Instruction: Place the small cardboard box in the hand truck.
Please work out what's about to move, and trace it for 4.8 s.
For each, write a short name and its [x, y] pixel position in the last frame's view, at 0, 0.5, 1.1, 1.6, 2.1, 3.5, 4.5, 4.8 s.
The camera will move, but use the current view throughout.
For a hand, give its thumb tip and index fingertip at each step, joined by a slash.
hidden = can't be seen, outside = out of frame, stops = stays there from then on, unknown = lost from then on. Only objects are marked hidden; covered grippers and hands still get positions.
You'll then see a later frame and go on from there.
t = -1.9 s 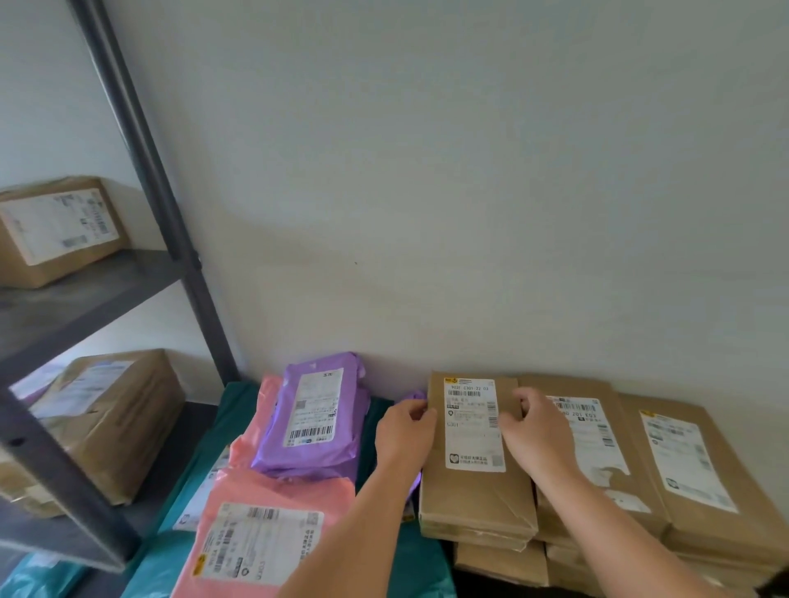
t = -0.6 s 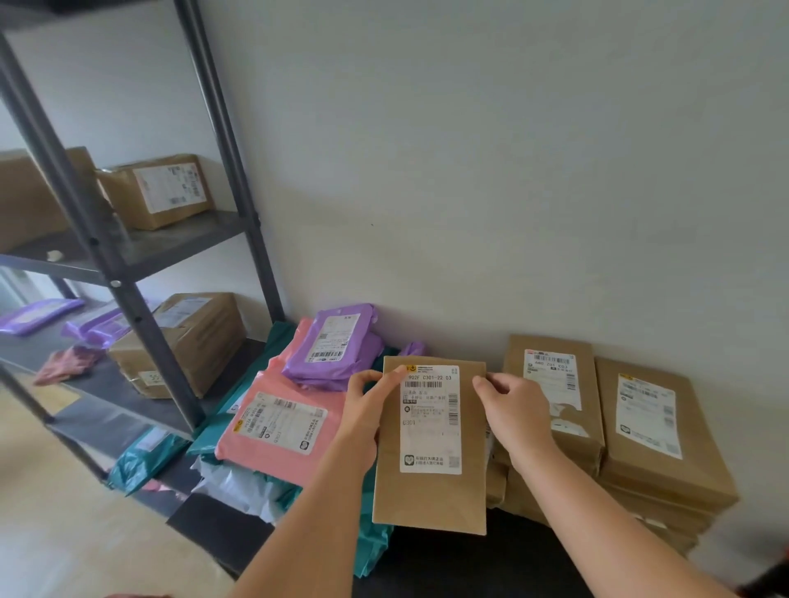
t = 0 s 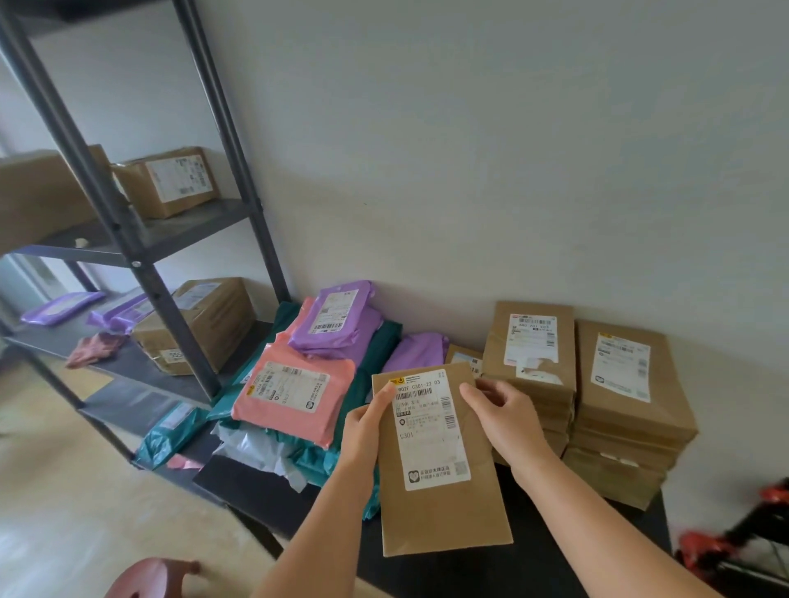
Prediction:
cardboard box with yellow-cornered label: [438, 454] [433, 568] outside outside outside outside outside outside
left hand: [399, 391]/[406, 412] [396, 472]/[407, 492] outside outside outside outside outside outside
right hand: [462, 383]/[469, 381] [462, 485]/[472, 481] outside outside outside outside outside outside

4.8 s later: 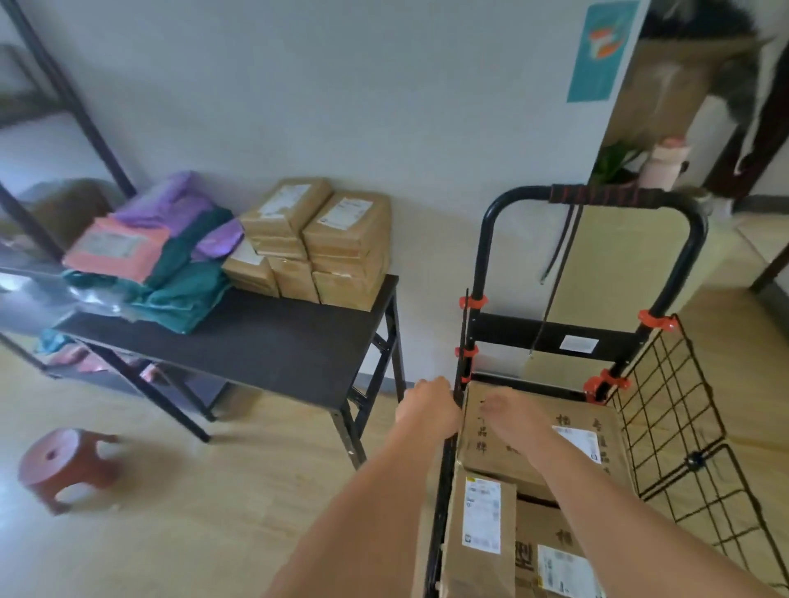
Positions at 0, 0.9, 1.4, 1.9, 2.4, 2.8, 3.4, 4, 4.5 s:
cardboard box with torn label: [285, 216] [285, 216] [285, 216] [285, 216] [286, 212] [287, 215] [251, 211] [225, 259] [294, 311]
left hand: [450, 406]/[447, 395] [193, 376]/[206, 360] [189, 314]/[201, 296] [224, 221]/[234, 209] [264, 206]/[254, 203] [267, 204]/[268, 219] [233, 197]/[224, 208] [197, 231]/[208, 244] [269, 277]/[275, 279]
right hand: [481, 405]/[479, 412] [245, 370]/[254, 362] [244, 290]/[248, 285] [284, 198]/[283, 200] [301, 200]/[315, 188] [300, 204]/[315, 190] [272, 180]/[290, 180] [261, 240]/[257, 254] [330, 291]/[341, 293]

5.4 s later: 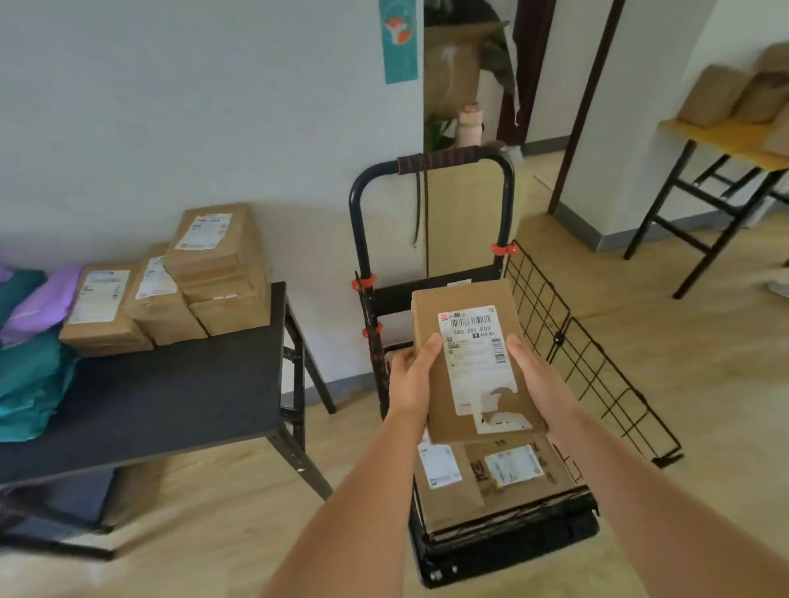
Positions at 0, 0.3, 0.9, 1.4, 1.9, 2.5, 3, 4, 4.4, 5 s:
cardboard box with torn label: [476, 361] [511, 359] [511, 399] [508, 460] [498, 463] [493, 452] [495, 461] stops
left hand: [439, 336]/[422, 349] [478, 336]/[469, 349] [484, 381]/[478, 380] [487, 455]/[481, 459] [472, 456]/[463, 456] [477, 447]/[468, 449] [463, 435]/[458, 426] [247, 512]/[245, 474] [145, 506]/[147, 466] [144, 390]/[141, 364]
right hand: [507, 335]/[493, 352] [534, 344]/[533, 355] [522, 371]/[519, 380] [514, 427]/[513, 443] [506, 437]/[506, 447] [500, 424]/[504, 427] [493, 409]/[490, 406] [301, 448]/[301, 456] [231, 451]/[232, 446] [203, 347]/[204, 342]

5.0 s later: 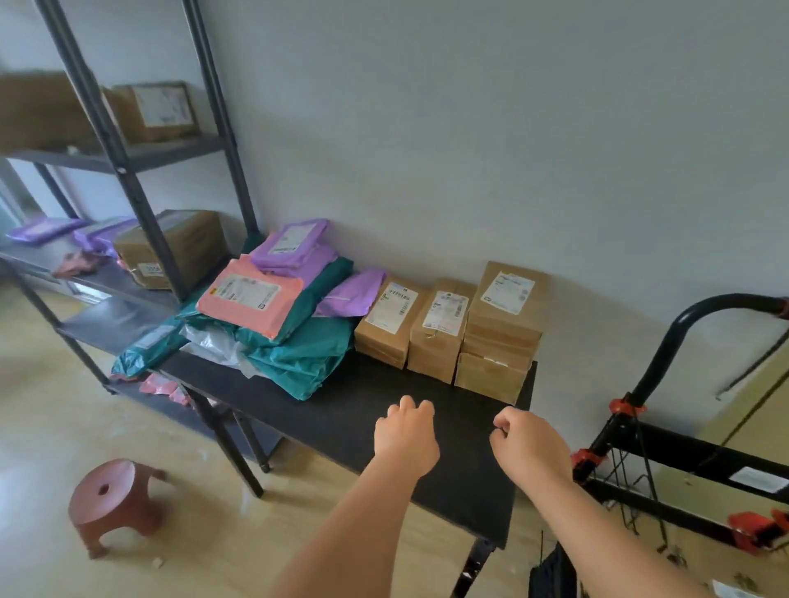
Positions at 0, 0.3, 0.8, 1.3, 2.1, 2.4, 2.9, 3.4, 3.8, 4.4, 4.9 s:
cardboard box with yellow-cornered label: [508, 308] [508, 308] [508, 308] [510, 306] [507, 315] [501, 371] [574, 466] [724, 584] outside outside outside
left hand: [428, 436]/[428, 405] [454, 354]/[453, 335] [488, 295]/[465, 282] [494, 293]/[479, 302] [484, 296]/[471, 303] [484, 352]/[452, 355] [540, 445]/[547, 445] [664, 568]/[671, 535] outside outside outside
right hand: [495, 425]/[493, 417] [518, 338]/[515, 342] [530, 304]/[553, 295] [521, 304]/[531, 312] [528, 306]/[530, 313] [527, 365]/[539, 375] [615, 467]/[608, 477] outside outside outside outside

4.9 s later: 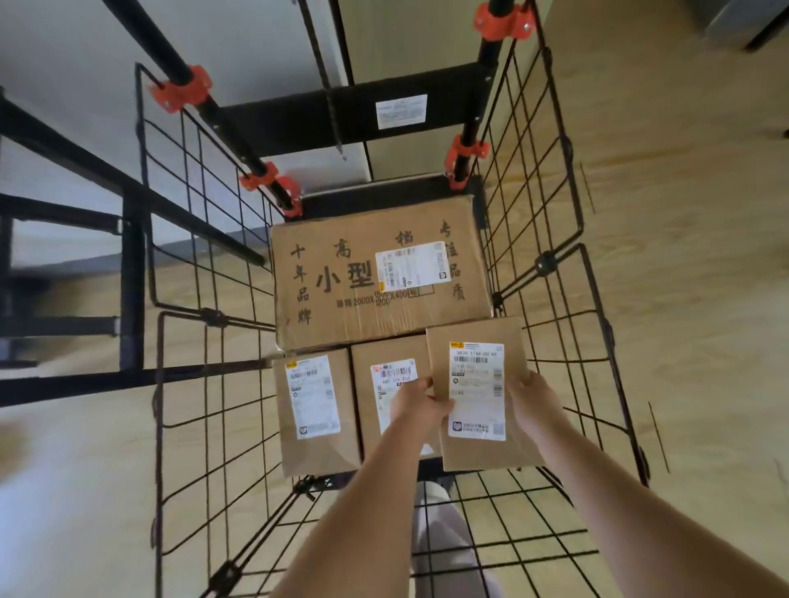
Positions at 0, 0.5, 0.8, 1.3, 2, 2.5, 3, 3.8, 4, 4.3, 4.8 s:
cardboard box with yellow-cornered label: [483, 395] [480, 393] [479, 392] [467, 375] stops
left hand: [454, 404]/[438, 382] [448, 401]/[434, 381] [444, 400]/[446, 392] [367, 412]/[373, 386] outside outside outside outside outside outside outside
right hand: [509, 378]/[504, 385] [493, 372]/[495, 371] [478, 363]/[483, 357] [422, 373]/[421, 367] [112, 455]/[127, 447] outside outside outside outside outside outside

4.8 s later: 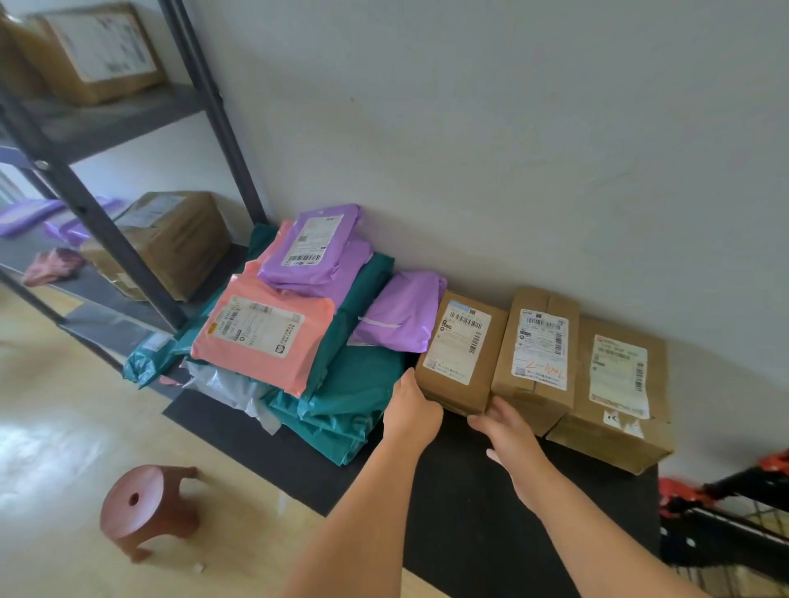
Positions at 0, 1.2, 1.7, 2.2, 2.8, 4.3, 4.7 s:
small cardboard box with blue-marked label: [460, 351] outside outside outside outside outside outside
left hand: [425, 407]/[426, 381] outside outside outside outside outside outside
right hand: [466, 415]/[476, 389] outside outside outside outside outside outside

